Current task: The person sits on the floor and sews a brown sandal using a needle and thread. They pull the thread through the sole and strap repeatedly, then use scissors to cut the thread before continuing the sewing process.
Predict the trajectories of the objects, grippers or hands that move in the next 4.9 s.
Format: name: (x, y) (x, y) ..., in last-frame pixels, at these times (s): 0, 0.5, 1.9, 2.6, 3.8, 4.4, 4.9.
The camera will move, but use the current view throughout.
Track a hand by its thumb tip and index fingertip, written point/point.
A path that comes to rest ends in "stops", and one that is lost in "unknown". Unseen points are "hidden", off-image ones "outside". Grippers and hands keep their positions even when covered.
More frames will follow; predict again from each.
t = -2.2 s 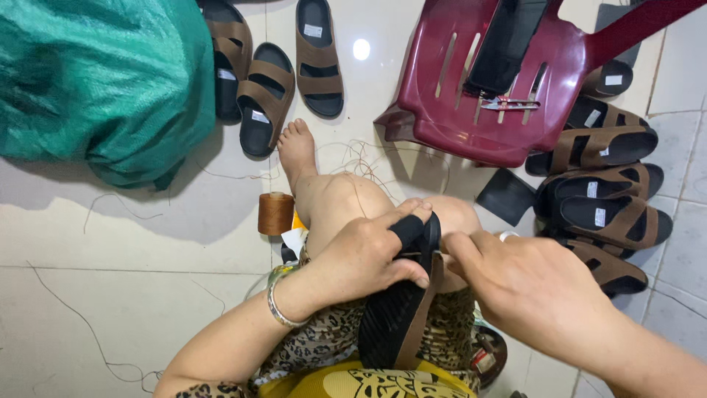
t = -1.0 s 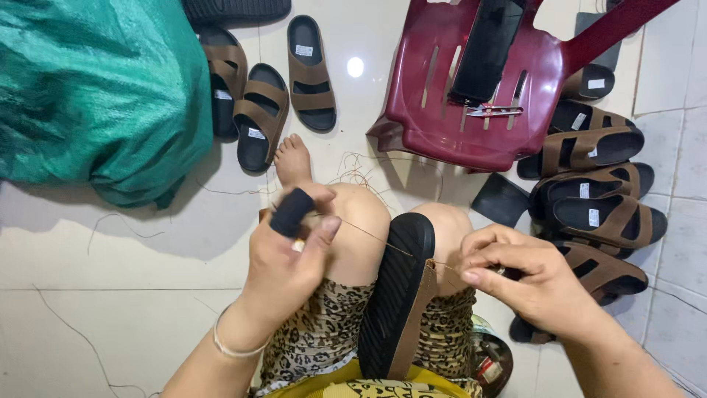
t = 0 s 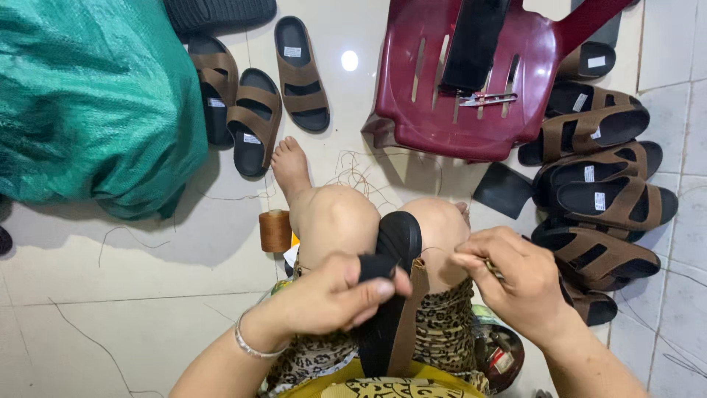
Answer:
brown sandal with black sole: (393, 298) (393, 297) (388, 302) (385, 301) (386, 296) (366, 301) (379, 309)
sewing awl needle: (490, 265) (482, 290) (450, 270) (415, 261) (476, 271) (458, 266) hidden
brown sewing thread: (433, 250) (428, 282) (341, 211) (343, 212) (384, 268) (377, 268) (319, 243)
left hand: (390, 287)/(407, 295) (384, 239)/(406, 221) (394, 296)/(401, 214) (401, 290)/(404, 215) (320, 266)/(315, 236) (373, 301)/(346, 240) (411, 287)/(398, 226)
right hand: (457, 257)/(465, 254) (449, 278)/(448, 278) (463, 292)/(422, 265) (441, 281)/(431, 270) (489, 281)/(456, 272) (463, 276)/(432, 265) (495, 289)/(455, 267)

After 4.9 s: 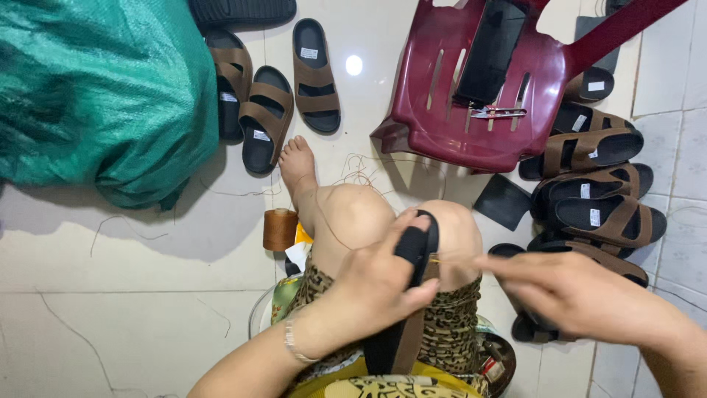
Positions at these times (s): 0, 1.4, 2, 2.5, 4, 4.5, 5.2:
sewing awl needle: hidden hidden (490, 277) (495, 283) (479, 285) (460, 284) (477, 273)
brown sewing thread: (337, 235) (402, 257) (376, 239) (449, 265) (406, 245) stops
left hand: (432, 280)/(423, 220) (369, 262)/(378, 241) (261, 195)/(264, 179) (425, 318)/(427, 254) (409, 288)/(392, 219) (385, 231)/(346, 248) (369, 230)/(349, 240)
right hand: (512, 287)/(471, 265) (491, 266)/(480, 246) (457, 274)/(462, 265) (460, 278)/(463, 280) (452, 270)/(450, 265) (438, 263)/(444, 273) (440, 263)/(448, 272)

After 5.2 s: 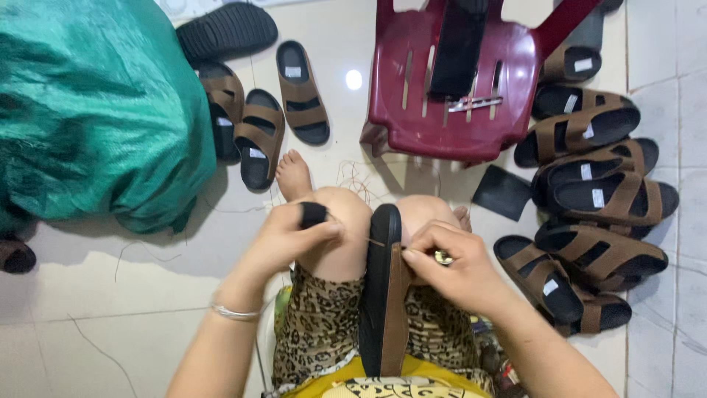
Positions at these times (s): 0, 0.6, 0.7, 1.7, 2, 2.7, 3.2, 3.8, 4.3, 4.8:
brown sandal with black sole: (384, 292) (387, 289) (387, 289) (382, 323) (380, 325) (378, 327) (378, 327) (379, 306) stops
red-handled thread snips: (474, 104) (467, 103) (465, 106) (415, 272) (414, 271) (431, 249) (416, 271) (404, 266) (410, 271) (420, 258)
sewing awl needle: (442, 258) hidden hidden (456, 291) (460, 283) (471, 265) (455, 280) (444, 281) (449, 280) (463, 284)
brown sewing thread: (373, 241) (345, 244) (345, 245) (376, 258) (308, 239) (349, 250) (370, 255) (375, 248) (370, 248) (339, 238)
left hand: (339, 227)/(324, 239) (255, 242)/(255, 229) (261, 242)/(261, 230) (365, 276)/(371, 264) (390, 270)/(381, 260) (318, 246)/(321, 246) (353, 298)/(367, 260) (367, 254)/(357, 268) (356, 252)/(363, 251) (274, 230)/(287, 246)
right hand: (405, 251)/(414, 259) (477, 116)/(472, 96) (478, 115)/(475, 106) (411, 279)/(422, 256) (403, 274)/(415, 255) (431, 246)/(429, 231) (430, 270)/(409, 266) (416, 273)/(404, 259) (423, 271)/(408, 261) (422, 270)/(427, 248)

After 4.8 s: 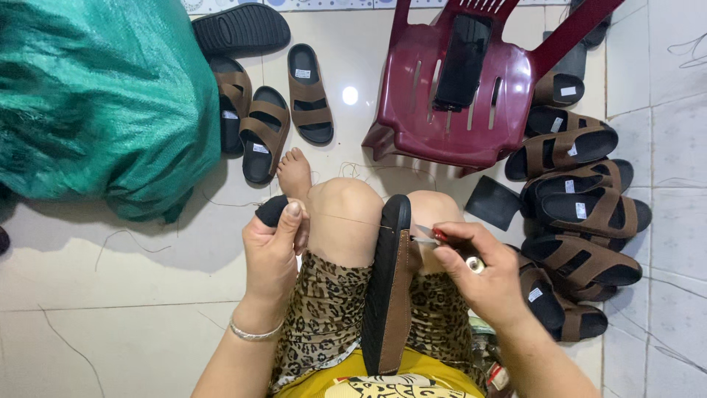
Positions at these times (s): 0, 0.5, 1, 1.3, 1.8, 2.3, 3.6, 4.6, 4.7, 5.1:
red-handled thread snips: (435, 235) (433, 226) (436, 233) (430, 232) (427, 232) (428, 236) (421, 236) (431, 231) stops
sewing awl needle: (473, 263) (472, 255) (472, 264) (462, 263) (463, 254) (461, 263) (452, 255) (461, 258) stops
brown sewing thread: (353, 220) (342, 227) (348, 233) (335, 237) stops
left hand: (297, 202)/(307, 220) (277, 221)/(294, 231) (314, 244)/(303, 222) (410, 286)/(375, 227) (407, 279)/(384, 227) stops
right hand: (435, 251)/(439, 230) (429, 239)/(442, 214) (434, 245)/(450, 228) (426, 246)/(443, 227) (426, 244)/(432, 232) (425, 250)/(439, 229) (418, 247)/(425, 243) (428, 243)/(447, 227) stops

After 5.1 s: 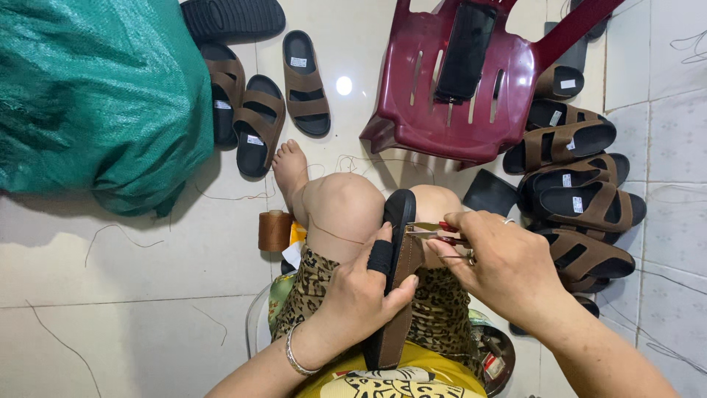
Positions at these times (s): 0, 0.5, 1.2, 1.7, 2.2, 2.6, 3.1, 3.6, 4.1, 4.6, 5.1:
red-handled thread snips: (437, 230) (438, 230) (439, 228) (438, 228) (439, 227) (439, 227) (437, 228) (434, 231) (448, 228) (443, 226) (422, 225)
sewing awl needle: (467, 256) (468, 255) (467, 253) (470, 253) (470, 253) (469, 252) (459, 250) (466, 243) (473, 237) (468, 239) hidden
right hand: (433, 244)/(453, 225) (437, 246)/(459, 232) (438, 243)/(460, 228) (441, 244)/(462, 228) (441, 242)/(464, 229) (442, 241)/(461, 226) (436, 241)/(466, 232) (438, 242)/(457, 230) (445, 230)/(456, 229) (440, 229)/(456, 228) (424, 221)/(450, 238)

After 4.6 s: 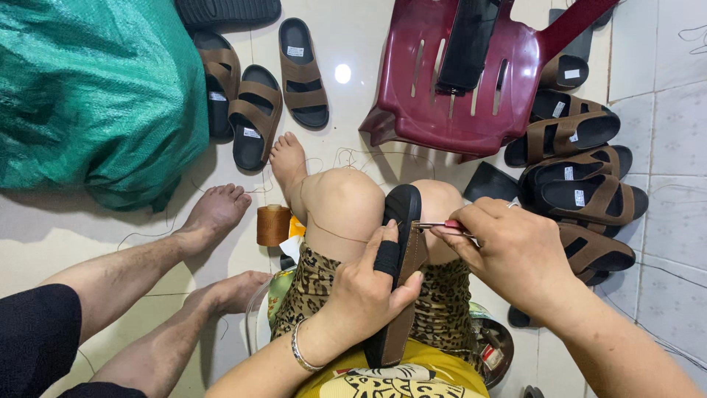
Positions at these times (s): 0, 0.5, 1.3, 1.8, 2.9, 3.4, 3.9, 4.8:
red-handled thread snips: (445, 224) (424, 224) (447, 224) (440, 226) (455, 224) (442, 224) (430, 224) (450, 223)
right hand: (443, 227)/(459, 227) (426, 219)/(453, 237) (444, 229)/(458, 230) (442, 225)/(470, 239) (449, 229)/(463, 230) (438, 229)/(470, 236) (430, 226)/(455, 236) (443, 228)/(454, 228)

